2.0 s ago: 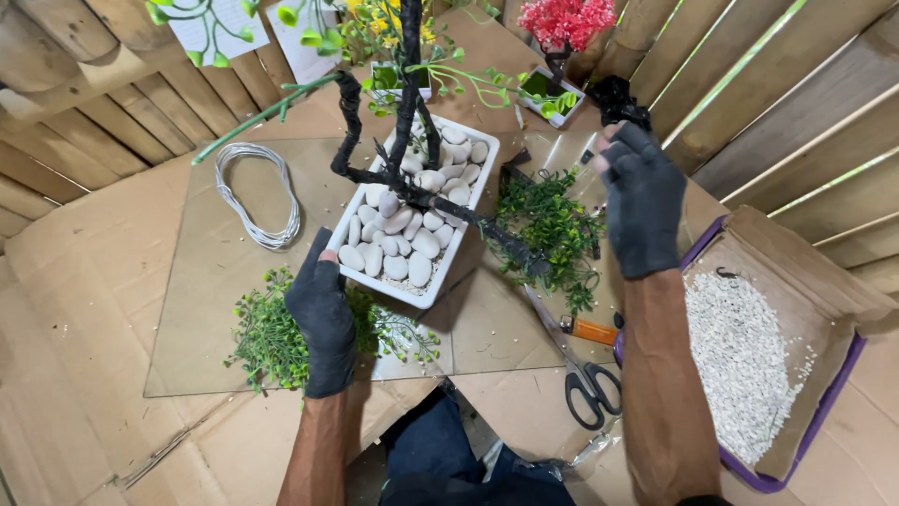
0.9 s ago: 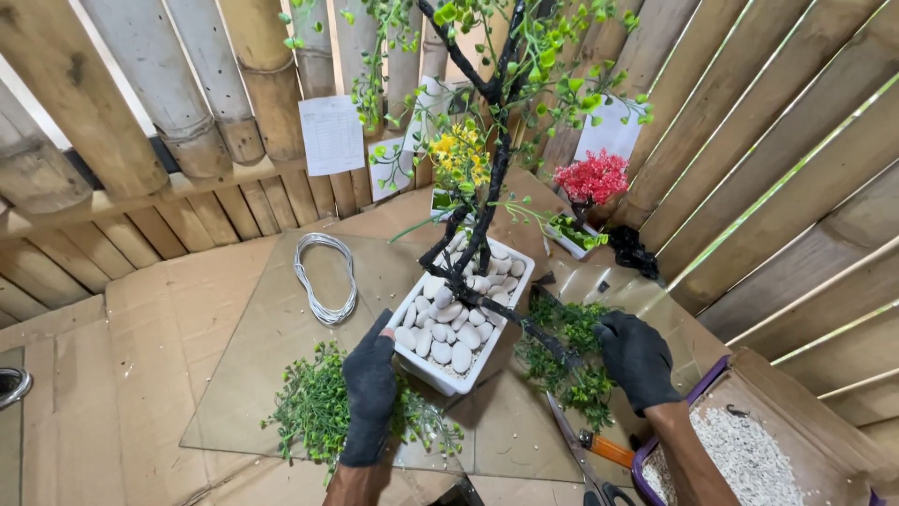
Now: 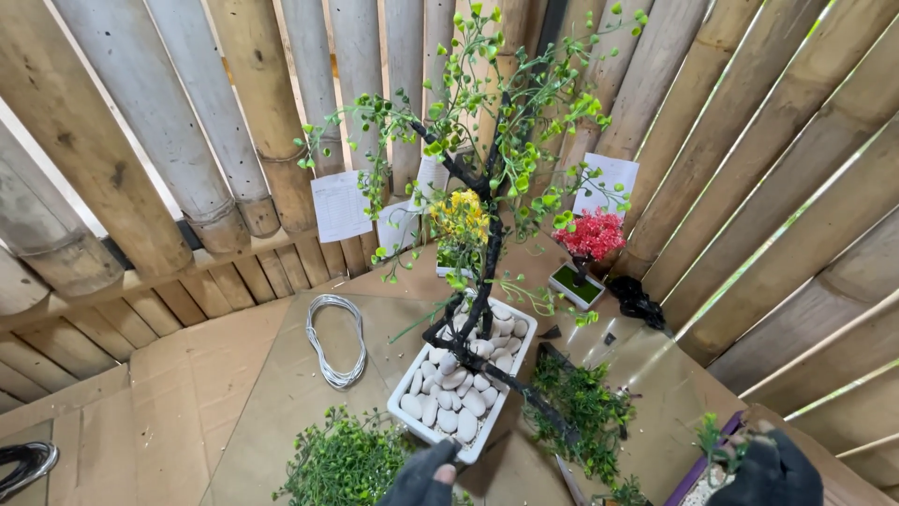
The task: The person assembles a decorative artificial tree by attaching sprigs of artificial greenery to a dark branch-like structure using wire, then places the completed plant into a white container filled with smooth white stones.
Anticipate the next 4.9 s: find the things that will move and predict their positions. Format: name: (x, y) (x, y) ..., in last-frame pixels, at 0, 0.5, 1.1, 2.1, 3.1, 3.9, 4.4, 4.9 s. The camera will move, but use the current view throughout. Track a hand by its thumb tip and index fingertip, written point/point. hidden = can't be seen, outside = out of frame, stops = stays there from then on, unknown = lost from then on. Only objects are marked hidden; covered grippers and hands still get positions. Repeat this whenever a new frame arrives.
dark green leafy sprig: (719, 444) (701, 403) (701, 380) (635, 400) hidden hidden hidden hidden
light green round-leaf sprig: hidden hidden hidden hidden hidden hidden (438, 503) (462, 504)
left hand: (449, 466)/(456, 450) (616, 432)/(612, 388) (573, 459)/(575, 434) (511, 501)/(538, 476) (507, 489)/(517, 479) outside/(388, 491) (405, 500)/(400, 482) (406, 504)/(404, 483)
right hand: (754, 440)/(735, 419) (742, 394)/(744, 368) (727, 382)/(731, 370) (654, 397)/(656, 387) (647, 406)/(639, 395) (579, 496)/(573, 490) outside/(462, 492) outside/(515, 502)

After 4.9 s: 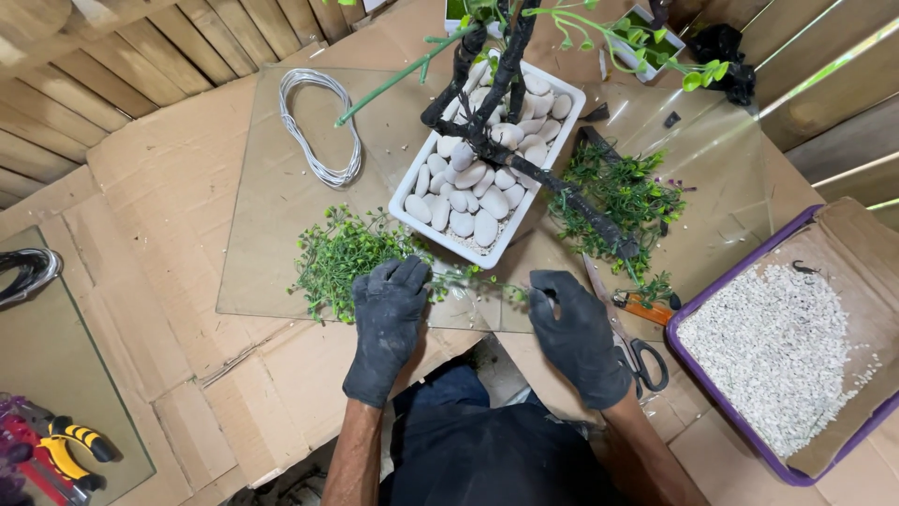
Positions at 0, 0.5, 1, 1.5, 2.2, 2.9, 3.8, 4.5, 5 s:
light green round-leaf sprig: (480, 285) (484, 282) (491, 275) (468, 271) (480, 283) (480, 292) (495, 319) (490, 291) (439, 308)
pile of light green sprigs: (351, 260) (351, 260) (351, 260) (351, 260) (351, 260) (351, 260) (360, 274) (355, 264) (290, 304)
left hand: (422, 285)/(418, 267) (416, 279)/(409, 256) (400, 269)/(396, 263) (423, 275)/(419, 271) (471, 282)/(451, 270) (447, 286)/(458, 288) (363, 278)/(373, 295) (364, 266)/(358, 249) (419, 306)/(426, 317)
right hand: (528, 294)/(536, 283) (539, 293)/(546, 291) (548, 279)/(546, 274) (509, 293)/(514, 270) (479, 303)/(492, 277) (495, 315)/(490, 304) (518, 317)/(509, 302) (499, 294)/(498, 277) (466, 316)/(446, 294)

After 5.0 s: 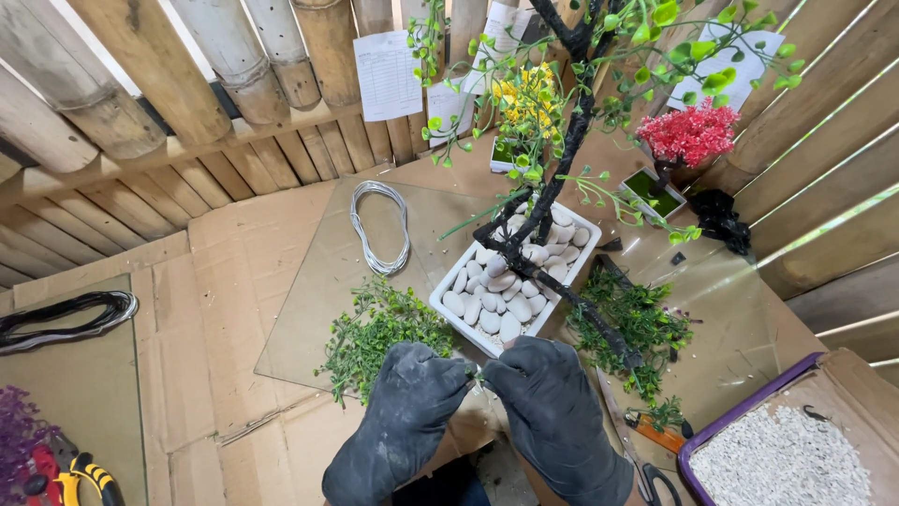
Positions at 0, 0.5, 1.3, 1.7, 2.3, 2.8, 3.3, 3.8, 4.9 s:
light green round-leaf sprig: (475, 374) (451, 350) (377, 202) (413, 177) (431, 176) (436, 187) (442, 180) (445, 177) (457, 179)
left hand: (456, 371)/(461, 382) (423, 349)/(414, 340) (424, 259)/(429, 231) (454, 230)/(460, 202) (480, 241)/(485, 212) (487, 250)/(493, 221) (505, 255)/(503, 222) (514, 255)/(509, 219) (507, 231)/(498, 231)
right hand: (498, 383)/(485, 360) (485, 379)/(485, 338) (520, 290)/(526, 265) (515, 262)/(521, 234) (518, 246)/(523, 237) (517, 244)/(516, 231) (512, 238)/(513, 225) stops

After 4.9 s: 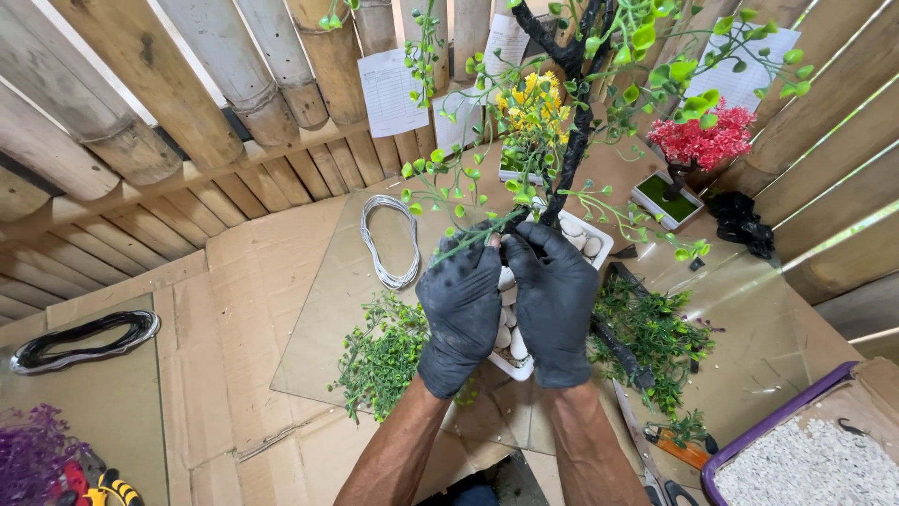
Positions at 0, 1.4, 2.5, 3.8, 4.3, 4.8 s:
light green round-leaf sprig: hidden hidden (439, 356) (420, 367) (432, 363) (432, 365)
pile of light green sprigs: (382, 354) (382, 354) (378, 334) (359, 342) (354, 339) (344, 347)
left hand: (503, 234)/(494, 235) (399, 293)/(406, 286) (402, 375)/(415, 374) (401, 355)/(386, 324) (406, 351)/(379, 323) (363, 335)/(354, 319)
right hand: (507, 239)/(512, 226) (539, 337)/(536, 318) (454, 379)/(463, 367) (461, 387)/(453, 399) (473, 380)/(462, 392) (468, 382)/(463, 385)

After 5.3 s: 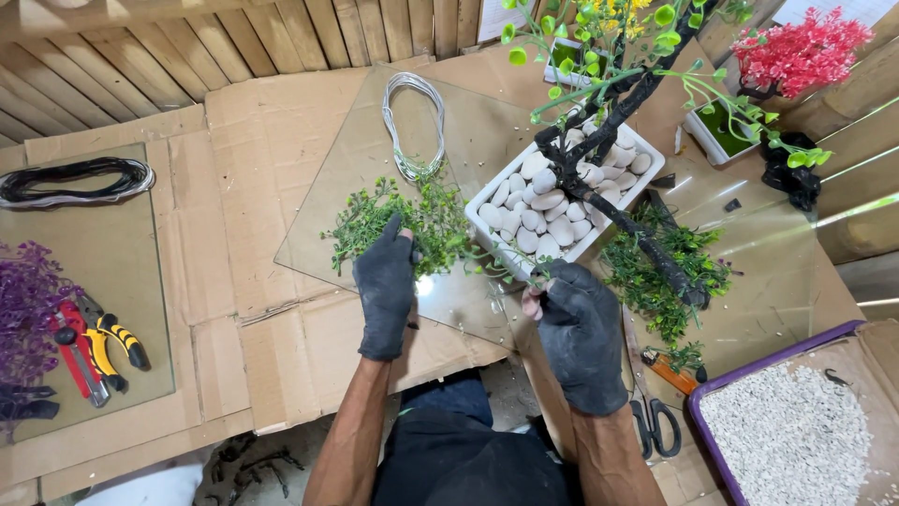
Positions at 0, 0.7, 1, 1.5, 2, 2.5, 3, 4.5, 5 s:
light green round-leaf sprig: (494, 261) (505, 277) (521, 263) (840, 147) (891, 72) (889, 62) (885, 58) (875, 83) (863, 105)
left hand: (405, 242)/(402, 226) (535, 296)/(536, 292) (566, 297)/(564, 261) (644, 176)/(631, 145) (665, 99)/(651, 72) (672, 98)/(664, 72) (688, 104)/(677, 73) (704, 93)/(695, 76) (695, 152)/(690, 94)
right hand: (553, 284)/(546, 286) (529, 316)/(538, 286) (549, 311)/(552, 285) (742, 174)/(744, 178) (762, 77)/(768, 112) (768, 64)/(760, 90) (757, 79)/(754, 103) (739, 75)/(763, 78) (738, 71)/(761, 83)

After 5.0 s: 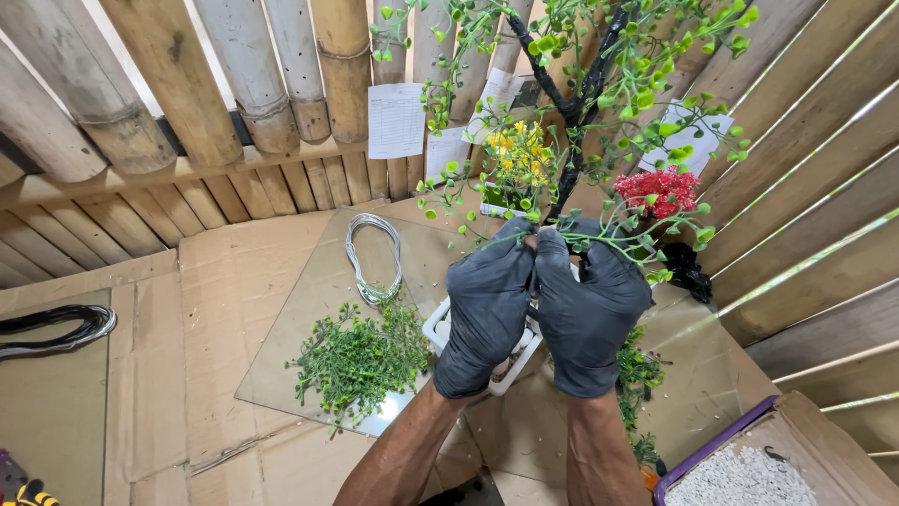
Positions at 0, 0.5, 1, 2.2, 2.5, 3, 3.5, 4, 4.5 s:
light green round-leaf sprig: (635, 232) (621, 210) (618, 207) (612, 195) (620, 203) stops
left hand: (548, 265)/(536, 229) (540, 263)/(535, 236) (535, 255)/(535, 231) (538, 258)/(525, 223) (529, 246)/(522, 223) (460, 313)/(455, 287) (367, 394)/(362, 369) (405, 309)/(409, 303) (387, 285)/(385, 279)
right hand: (544, 220)/(558, 226) (544, 229)/(551, 229) (555, 227)/(556, 231) (548, 230)/(548, 237) (571, 239)/(578, 230) (562, 373)/(564, 354) (528, 451)/(531, 438) (521, 446)/(519, 439) (517, 444)/(515, 436)

